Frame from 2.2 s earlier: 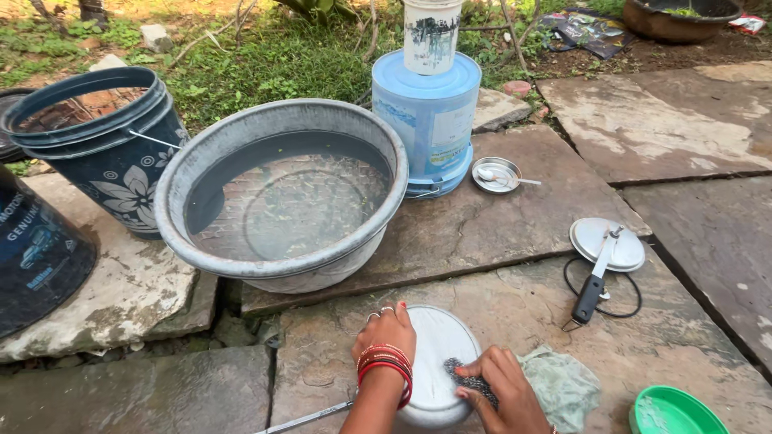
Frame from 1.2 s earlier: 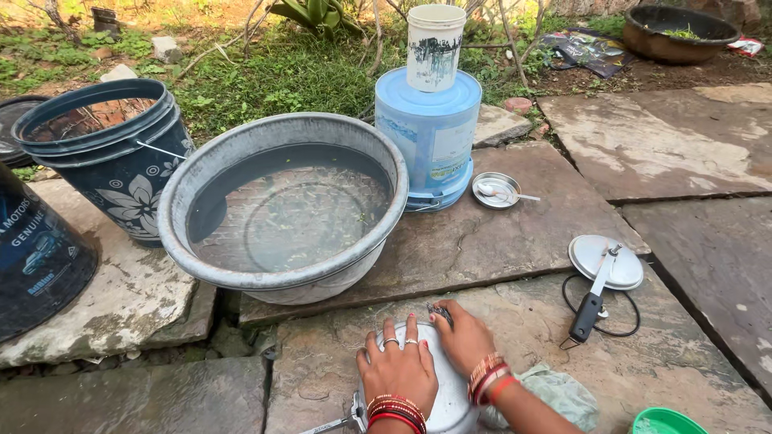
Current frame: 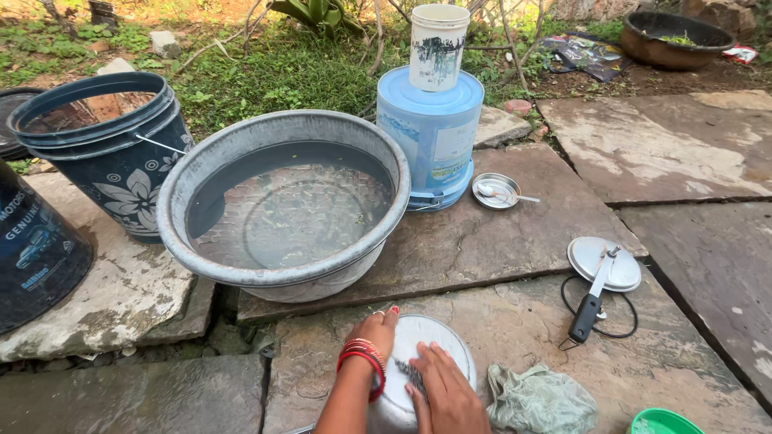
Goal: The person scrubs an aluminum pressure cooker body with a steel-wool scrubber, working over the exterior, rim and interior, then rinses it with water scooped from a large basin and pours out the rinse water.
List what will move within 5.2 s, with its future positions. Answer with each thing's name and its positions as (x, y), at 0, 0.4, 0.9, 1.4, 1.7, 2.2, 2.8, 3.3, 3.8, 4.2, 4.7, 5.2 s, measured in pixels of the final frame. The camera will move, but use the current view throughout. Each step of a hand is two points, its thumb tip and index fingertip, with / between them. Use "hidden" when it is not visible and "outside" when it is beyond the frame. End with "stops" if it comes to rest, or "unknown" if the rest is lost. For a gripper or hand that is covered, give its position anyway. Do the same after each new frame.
aluminum pressure cooker body: (417, 374) (407, 380) (431, 380) (434, 386) (433, 376) (433, 380) stops
steel-wool scrubber: (411, 374) (393, 303) (400, 306) (407, 309) (405, 368) (440, 310) (424, 306) (405, 422) (454, 312) (555, 348) (571, 396) (732, 423)
pale green cloth rag: (540, 399) (540, 399) (540, 399) (540, 399) (540, 399) (540, 399) (540, 399) (540, 399) (540, 399) (540, 399) (585, 398) (731, 423)
left hand: (389, 309)/(391, 317) (374, 337)/(372, 316) (414, 337)/(392, 315) (396, 332)/(383, 314) (370, 322)/(387, 348) (380, 328)/(379, 336) (377, 330)/(381, 334) (370, 330)/(386, 329) (362, 337)/(370, 347) (410, 328)/(407, 317) (545, 339)/(538, 319) (580, 355)/(575, 334)
right hand: (409, 382)/(418, 350) (388, 311)/(400, 298) (456, 325)/(465, 327) (404, 313)/(413, 301) (400, 382)/(394, 348) (429, 313)/(441, 303) (413, 313)/(427, 306) (407, 433)/(401, 409) (447, 321)/(458, 315) (539, 352)/(545, 350) (568, 426)/(566, 380) outside/(719, 411)

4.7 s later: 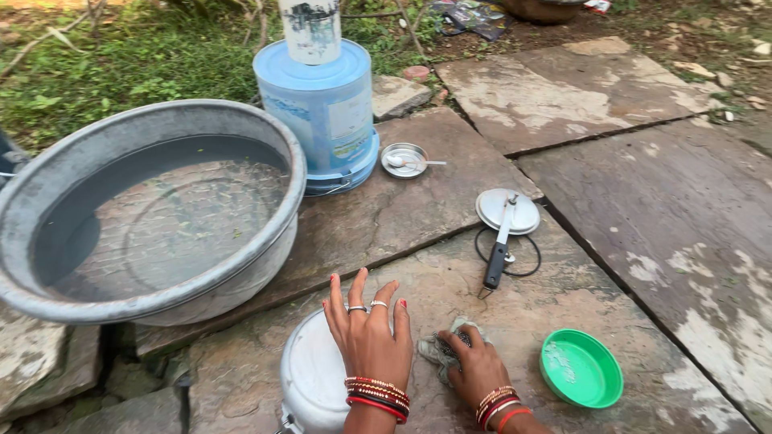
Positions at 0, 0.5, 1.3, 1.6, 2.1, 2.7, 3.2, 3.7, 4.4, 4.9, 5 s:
aluminum pressure cooker body: (323, 376) (323, 376) (323, 376) (323, 376) outside (282, 415) outside (269, 385) outside (136, 433) outside
steel-wool scrubber: (451, 344) (568, 324) hidden hidden hidden hidden hidden hidden hidden hidden hidden
pale green cloth rag: (444, 351) (556, 330) hidden hidden hidden hidden hidden hidden hidden hidden hidden
left hand: (403, 306)/(396, 289) (437, 311)/(432, 292) (419, 321)/(415, 305) (380, 342)/(377, 329) (252, 429)/(265, 388) (236, 391)/(229, 358) (198, 410)/(213, 394) (159, 424)/(142, 401) outside/(26, 427) outside/(38, 417) outside/(36, 425)
right hand: (452, 372)/(445, 331) (560, 339)/(559, 317) (621, 395)/(639, 391) (496, 358)/(500, 331) outside/(318, 366) (283, 406)/(287, 338) (262, 374)/(280, 389) (297, 350)/(295, 354) (124, 368)/(126, 383) (146, 246)/(155, 209) (158, 254)/(180, 231)

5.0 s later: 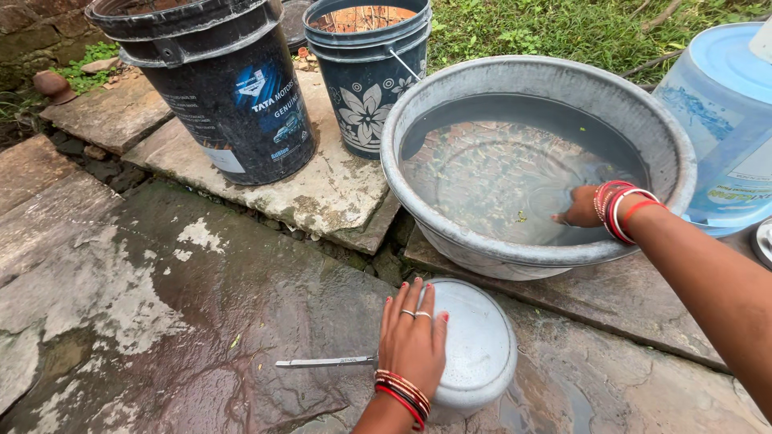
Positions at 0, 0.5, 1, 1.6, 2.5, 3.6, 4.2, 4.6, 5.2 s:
aluminum pressure cooker body: (458, 350) (460, 355) (451, 351) (447, 360) (448, 355) (428, 354) (449, 349) (456, 340) (478, 382)
left hand: (442, 316)/(427, 289) (501, 324)/(493, 293) (393, 309)/(397, 291) (534, 373)/(515, 315) (350, 372)/(333, 351) (467, 222)/(467, 243) (505, 225)/(493, 241) (518, 288)/(502, 295) (530, 340)/(503, 318)
right hand: (546, 214)/(571, 204) (467, 253)/(446, 262) (520, 207)/(526, 220) (525, 204)/(544, 195) (453, 337)/(440, 294) (559, 203)/(587, 181) (479, 185)/(477, 204) (536, 218)/(555, 235) (561, 207)/(575, 198)

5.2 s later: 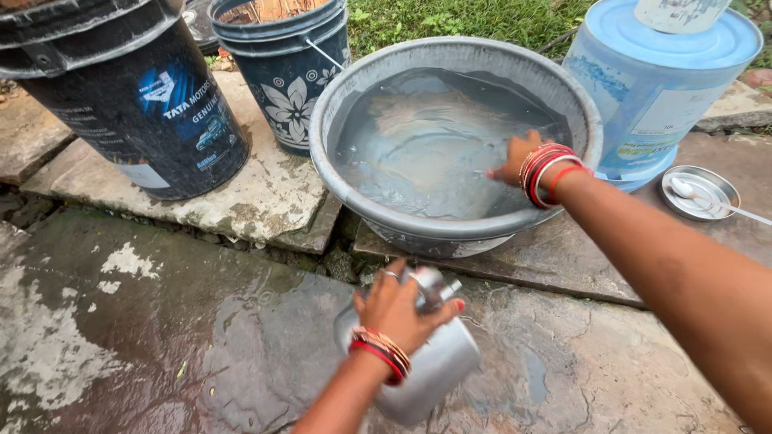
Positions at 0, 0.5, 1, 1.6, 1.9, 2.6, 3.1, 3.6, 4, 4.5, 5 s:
aluminum pressure cooker body: (416, 356) (424, 342) (422, 353) (424, 360) (409, 358) (376, 382) (409, 374) (399, 364) (418, 341) (402, 338) (405, 344)
left hand: (461, 306)/(437, 289) (345, 275)/(371, 290) (341, 289)/(366, 315) (362, 285)/(382, 316) (312, 289)/(341, 314) (296, 339)/(348, 340) (342, 331)/(373, 348) (381, 325)/(359, 343) (376, 288)/(372, 321) (375, 287)/(347, 292) (378, 279)/(330, 233)
right hand: (482, 175)/(495, 165) (414, 223)/(404, 231) (465, 227)/(464, 251) (390, 381)/(386, 374) (409, 417)/(394, 385) (433, 328)/(418, 340) (455, 320)/(436, 344) (449, 282)/(424, 281) (472, 182)/(499, 155) (341, 240)/(346, 219) (354, 279)/(354, 279)

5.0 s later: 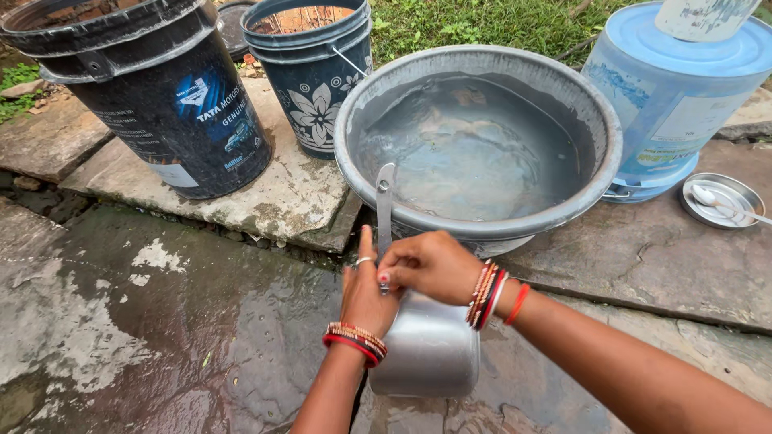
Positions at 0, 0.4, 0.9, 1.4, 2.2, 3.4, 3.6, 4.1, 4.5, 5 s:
aluminum pressure cooker body: (425, 344) (430, 351) (448, 347) (440, 354) (421, 353) (440, 365) (431, 352) (429, 355) (433, 353) (437, 354)
left hand: (400, 279)/(356, 233) (413, 267)/(412, 261) (460, 228)/(452, 224) (443, 277)/(413, 257) (395, 333)/(386, 309) (361, 304)/(379, 321) (336, 302)/(361, 312) (311, 310)/(351, 327) (317, 302)/(362, 316) (324, 300)/(366, 318)
right hand: (382, 275)/(381, 276) (499, 194)/(523, 166) (436, 163)/(439, 193) (487, 199)/(508, 181) (414, 392)/(424, 291) (540, 379)/(500, 313) (516, 375)/(490, 314) (514, 173)/(536, 143) (471, 205)/(465, 231) (489, 170)/(513, 141)

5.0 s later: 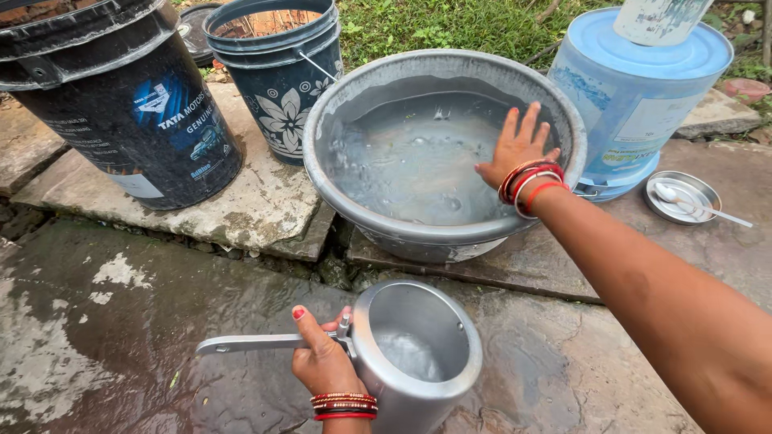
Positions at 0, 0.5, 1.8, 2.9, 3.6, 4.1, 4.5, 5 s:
aluminum pressure cooker body: (414, 358) (425, 362) (432, 383) (431, 385) (427, 374) (431, 370) (448, 369) (413, 365)
left hand: (296, 309)/(341, 325) (330, 289)/(360, 318) (486, 389)/(461, 305) (458, 373)/(445, 302) (402, 360)/(372, 305) (413, 324)/(400, 286) (447, 337)/(447, 292) (375, 309)/(358, 301)
right hand: (461, 168)/(484, 138) (443, 367)/(419, 349) outside/(406, 429) outside outside/(397, 403) outside/(447, 420) outside/(446, 416) (418, 433)/(434, 375)

